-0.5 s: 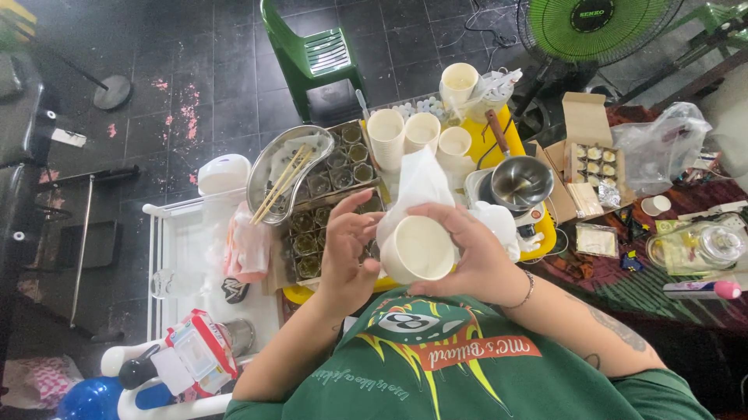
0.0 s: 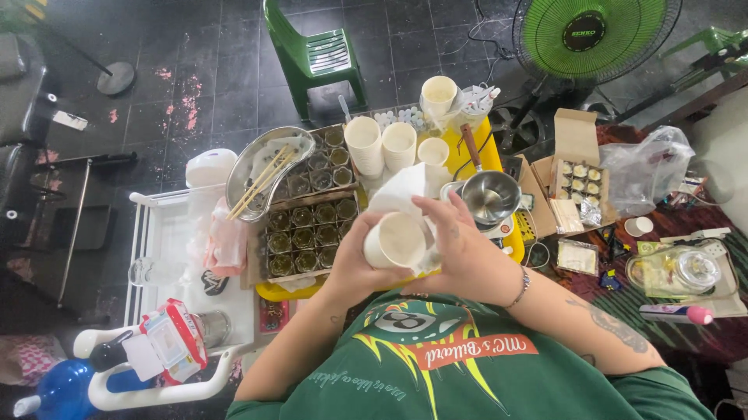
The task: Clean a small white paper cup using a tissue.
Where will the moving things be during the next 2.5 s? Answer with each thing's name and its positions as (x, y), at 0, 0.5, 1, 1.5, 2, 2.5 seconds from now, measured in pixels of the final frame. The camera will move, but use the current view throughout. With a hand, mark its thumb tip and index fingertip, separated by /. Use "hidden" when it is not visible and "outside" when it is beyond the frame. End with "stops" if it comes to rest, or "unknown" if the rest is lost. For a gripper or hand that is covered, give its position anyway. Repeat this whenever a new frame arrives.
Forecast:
small white paper cup: (396, 241) (415, 192) (438, 197) (437, 195) (418, 190) (426, 207)
white tissue: (403, 190) (439, 192) (462, 186) (463, 183) (456, 177) (467, 186)
left hand: (409, 274)/(395, 221) (400, 177)/(406, 170) (437, 171)/(449, 178) (436, 167)/(451, 173) (409, 163)/(427, 167) (397, 182)/(420, 181)
right hand: (412, 288)/(418, 197) (447, 288)/(457, 213) (431, 257)/(441, 214) (427, 260)/(437, 225) (490, 218)/(468, 191) (469, 197)/(459, 190)

